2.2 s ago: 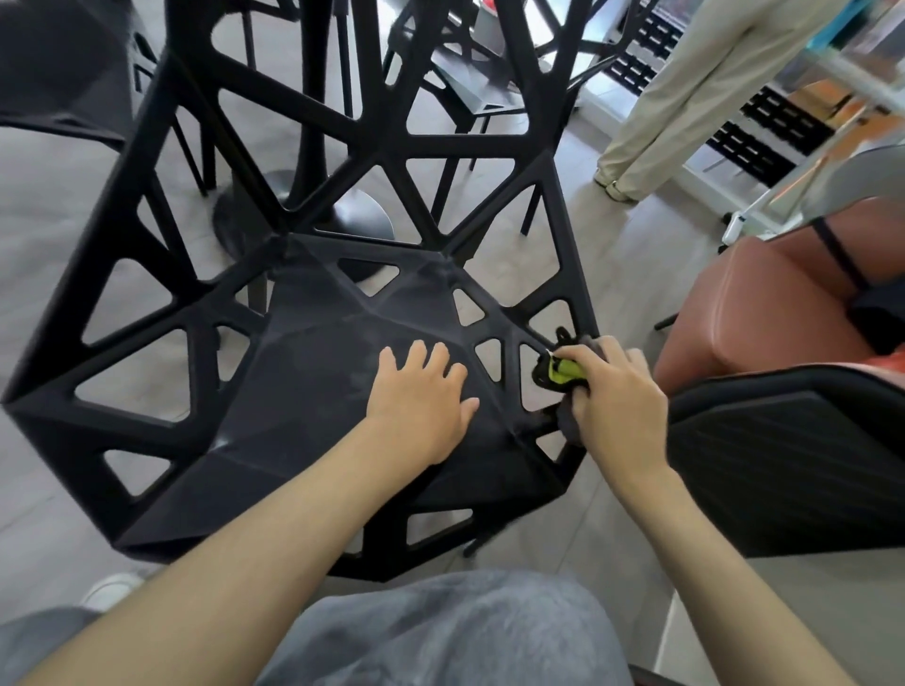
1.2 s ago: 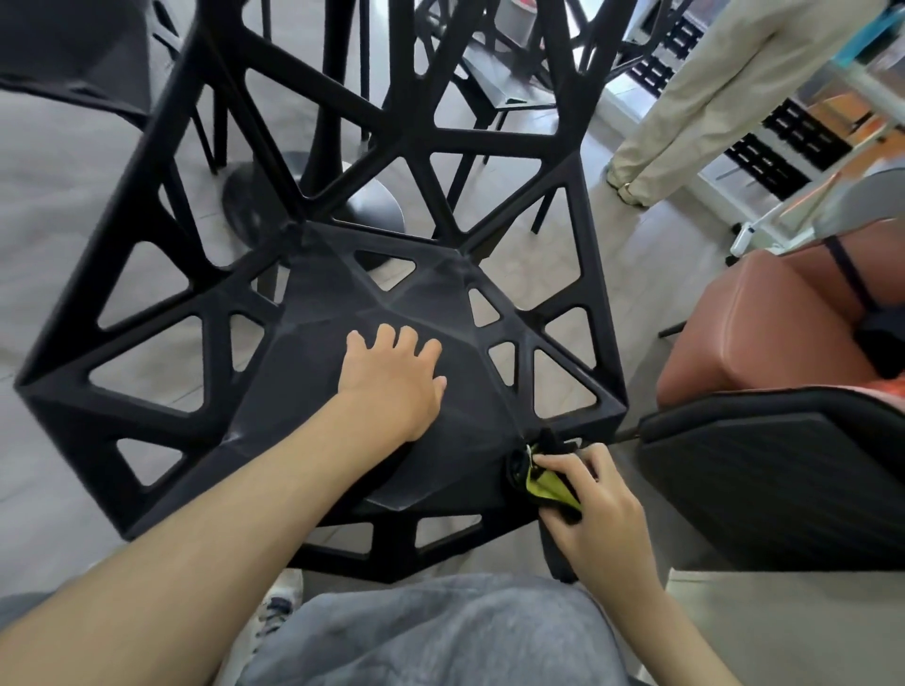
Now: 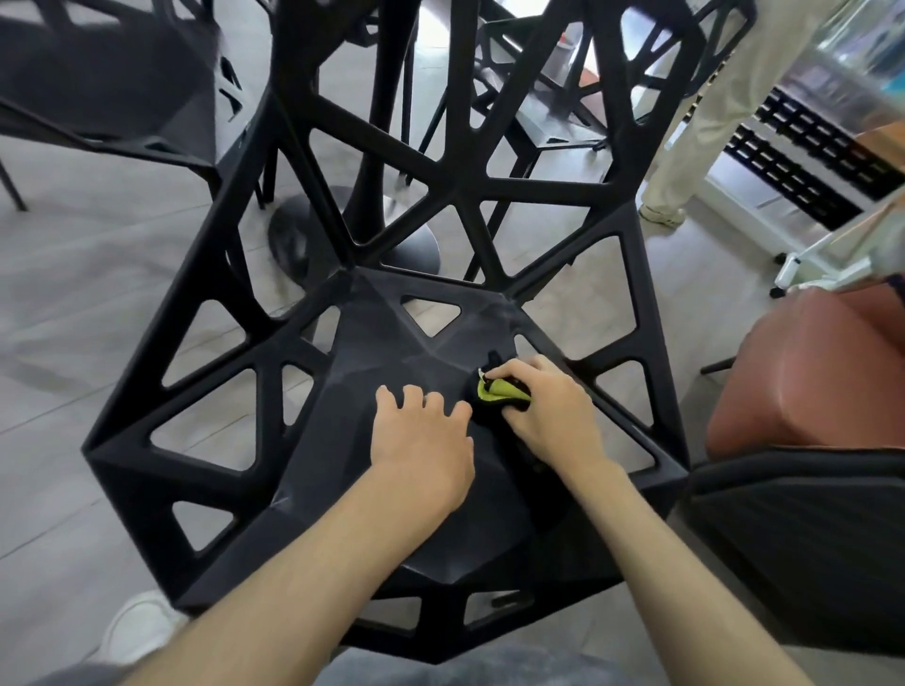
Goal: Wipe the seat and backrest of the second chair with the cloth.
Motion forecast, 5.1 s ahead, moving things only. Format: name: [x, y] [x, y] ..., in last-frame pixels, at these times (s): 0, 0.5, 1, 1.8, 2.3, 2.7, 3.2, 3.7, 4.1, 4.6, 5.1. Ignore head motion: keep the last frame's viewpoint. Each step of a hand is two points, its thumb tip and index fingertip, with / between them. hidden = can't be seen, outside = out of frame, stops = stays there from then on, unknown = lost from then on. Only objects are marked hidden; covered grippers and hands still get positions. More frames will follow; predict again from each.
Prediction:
green and dark gray cloth: [501, 390] [510, 319] [505, 322] [457, 460] [427, 403] [638, 462] [639, 411] [611, 288] [621, 295] [624, 274] [543, 255]
left hand: [464, 432]/[452, 399] [458, 440]/[441, 396] [457, 439]/[435, 401] [415, 348]/[410, 337] [425, 355]/[413, 347] [452, 377]/[438, 357] [454, 394]/[435, 383] [481, 421]/[461, 404] [474, 432]/[456, 403] [467, 428]/[452, 385] [475, 414]/[463, 361]
right hand: [508, 410]/[493, 380] [524, 335]/[515, 310] [516, 338]/[508, 310] [461, 483]/[449, 447] [419, 403]/[416, 373] [667, 493]/[647, 453] [675, 425]/[646, 395] [635, 301]/[631, 261] [638, 308]/[633, 278] [639, 283]/[633, 253] [558, 272]/[551, 245]

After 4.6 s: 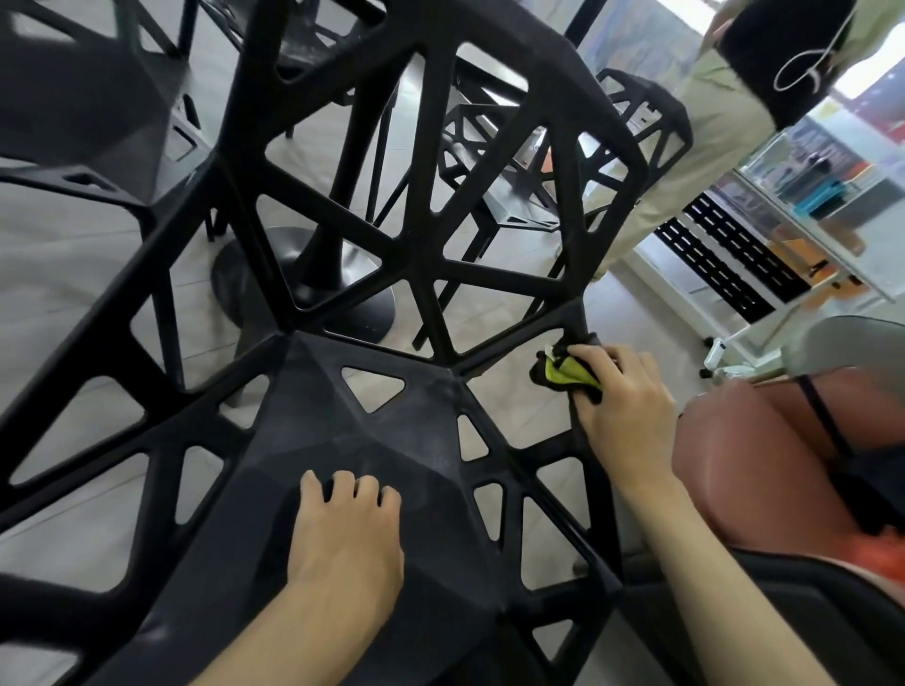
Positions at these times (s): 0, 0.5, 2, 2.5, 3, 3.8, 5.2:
black geometric lattice chair: [368, 427] [368, 427] [368, 427] [368, 427] [368, 427] [368, 427] [354, 440]
green and dark gray cloth: [568, 372] [492, 339] [440, 396] [517, 463] [488, 471] [222, 586] [416, 577]
left hand: [392, 529]/[382, 475] [403, 512]/[397, 447] [390, 530]/[394, 455] [383, 537]/[381, 469] [375, 525]/[371, 464] [159, 419]/[160, 308] [129, 389]/[73, 372]
right hand: [582, 383]/[578, 353] [505, 357]/[500, 331] [454, 408]/[445, 380] [539, 487]/[524, 455] [501, 495]/[503, 459] [230, 609]/[228, 542] [424, 605]/[430, 560]

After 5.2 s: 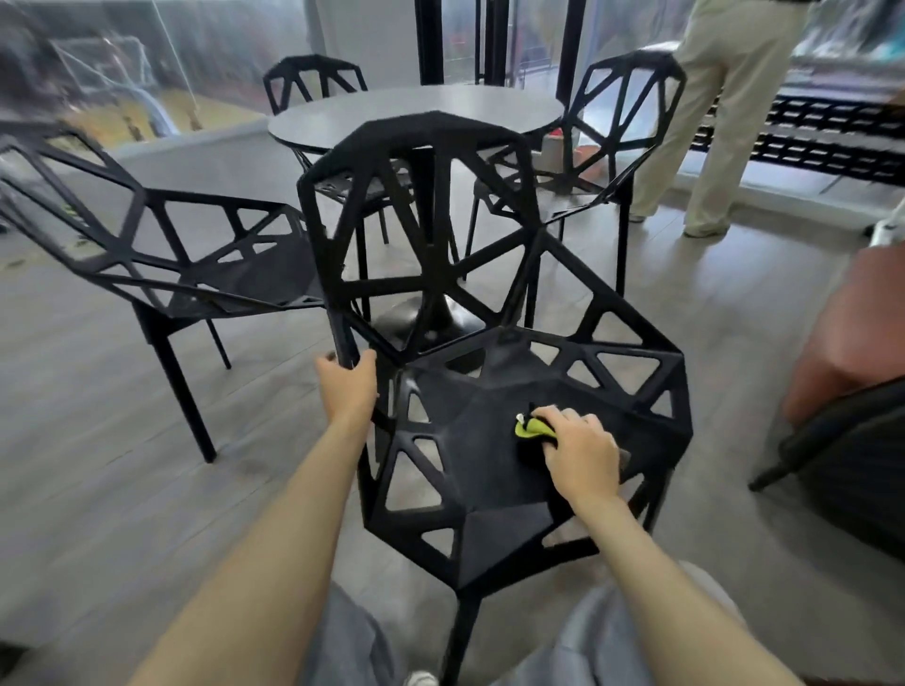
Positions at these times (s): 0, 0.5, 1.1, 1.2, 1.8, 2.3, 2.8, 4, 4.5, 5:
black geometric lattice chair: [481, 383] [470, 428] stops
green and dark gray cloth: [534, 430] [466, 542] [337, 379] [292, 358] [351, 397] [357, 405] [399, 353] [384, 407] [322, 363] [321, 360]
left hand: [365, 352]/[344, 355] [341, 431]/[310, 437] [207, 307]/[213, 288] [202, 281]/[201, 256] [247, 297]/[212, 259] [245, 295]/[208, 260] [242, 295]/[206, 265] [238, 295]/[203, 263] [230, 304]/[216, 269] [221, 311]/[216, 286]
right hand: [545, 446]/[539, 418] [467, 561]/[463, 528] [334, 394]/[320, 352] [301, 380]/[275, 336] [355, 412]/[330, 378] [354, 418]/[337, 389] [391, 361]/[392, 339] [381, 416]/[373, 399] [328, 377]/[308, 341] [330, 377]/[304, 343]

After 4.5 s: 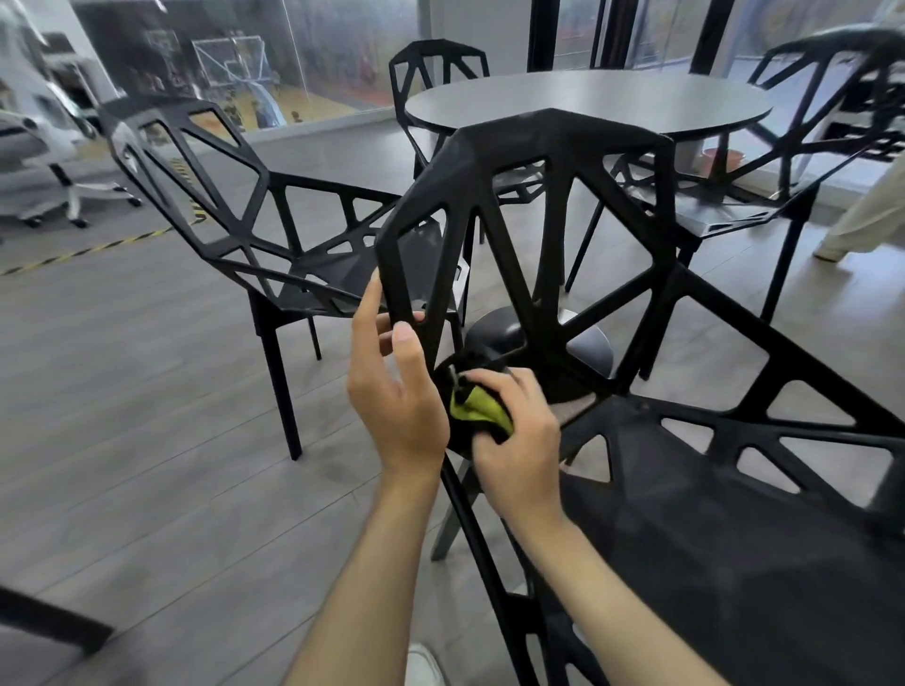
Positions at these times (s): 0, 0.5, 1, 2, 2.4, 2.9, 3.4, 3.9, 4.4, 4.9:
green and dark gray cloth: [479, 406] [479, 403] [457, 264] [488, 132] [414, 262] [436, 375] [426, 375] [557, 332] [533, 303] [448, 167]
left hand: [392, 325]/[377, 276] [380, 334]/[373, 298] [374, 329]/[366, 295] [384, 319]/[366, 280] [353, 317]/[353, 279] [326, 298]/[352, 263] [334, 289]/[363, 263] [401, 287]/[370, 243] [416, 292]/[362, 230] [388, 269]/[372, 222]
right hand: [483, 425]/[467, 376] [486, 426]/[462, 378] [455, 287]/[446, 241] [474, 150]/[473, 114] [416, 275]/[393, 230] [423, 386]/[410, 343] [415, 382]/[404, 342] [554, 345]/[536, 312] [515, 310]/[516, 278] [442, 186]/[425, 139]

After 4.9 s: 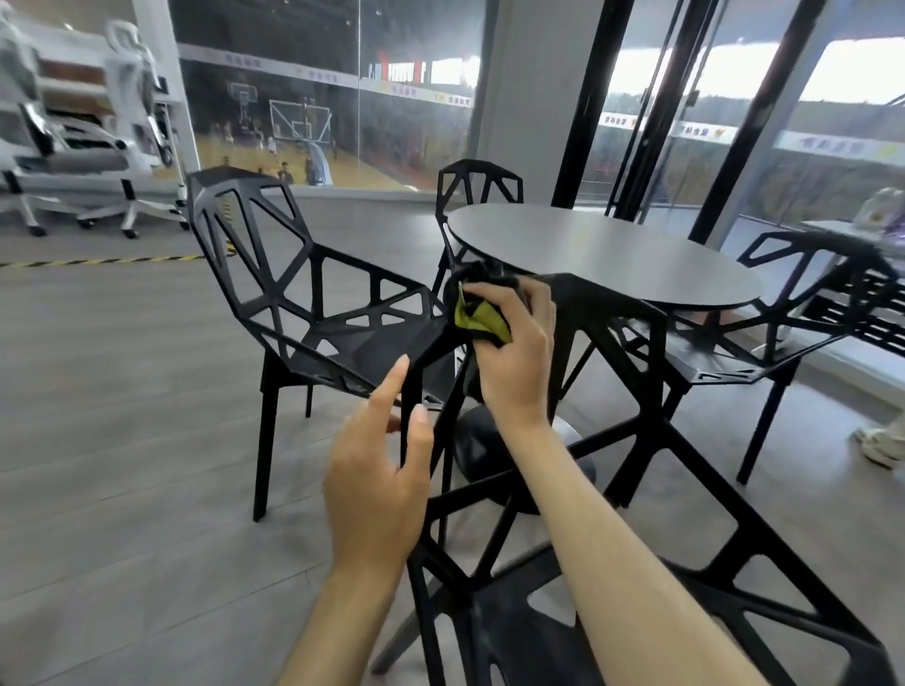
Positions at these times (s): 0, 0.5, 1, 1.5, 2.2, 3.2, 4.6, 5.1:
green and dark gray cloth: [481, 314] [526, 293] [543, 292] [541, 454] [524, 521] [629, 300] [646, 381] [644, 410]
left hand: [415, 402]/[410, 358] [489, 253]/[471, 270] [514, 263]/[484, 271] [514, 271]/[488, 261] [522, 281]/[498, 262] [519, 286]/[494, 270] [516, 293]/[493, 270] [516, 293]/[494, 271]
right hand: [473, 326]/[467, 290] [535, 310]/[515, 265] [552, 310]/[542, 262] [545, 474]/[540, 422] [519, 534]/[522, 490] [623, 317]/[637, 287] [636, 391]/[657, 371] [642, 426]/[655, 395]

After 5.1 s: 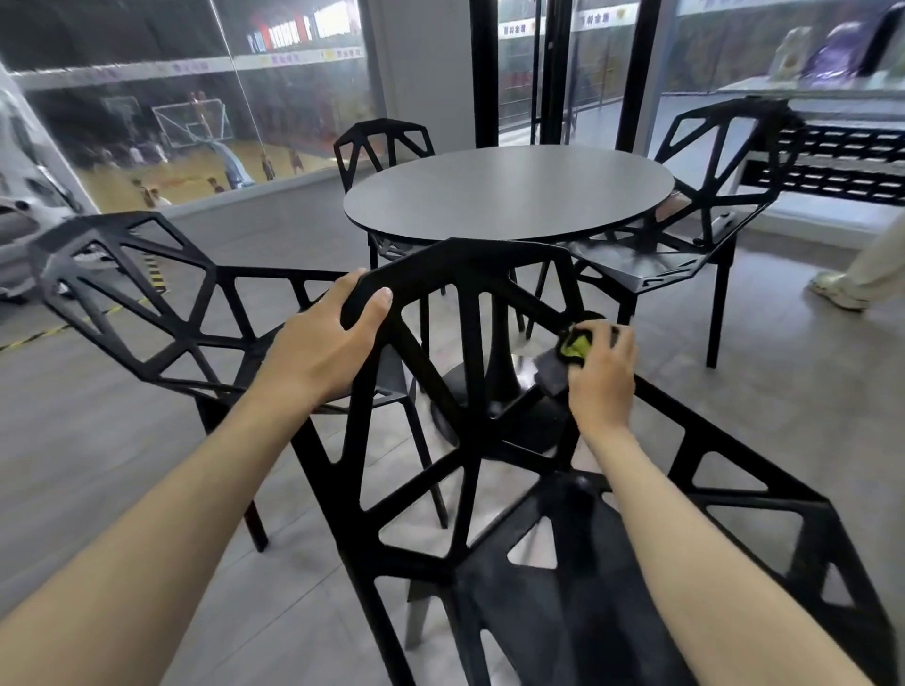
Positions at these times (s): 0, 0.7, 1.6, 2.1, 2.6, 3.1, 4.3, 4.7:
black geometric lattice chair: [566, 577] [566, 577] [566, 577] [566, 577] [566, 577] [566, 577] [581, 591] [569, 530]
green and dark gray cloth: [573, 349] [562, 398] [520, 473] [555, 471] [490, 531] [521, 680] outside outside
left hand: [384, 285]/[364, 263] [383, 286]/[365, 264] [381, 287]/[365, 267] [377, 285]/[364, 270] [378, 288]/[365, 271] [385, 293]/[364, 277] [384, 330]/[354, 296] [364, 317]/[344, 310]
right hand: [576, 365]/[578, 331] [552, 404]/[564, 387] [512, 484]/[516, 462] [558, 480]/[555, 457] [500, 553]/[491, 526] outside/[516, 658] outside outside

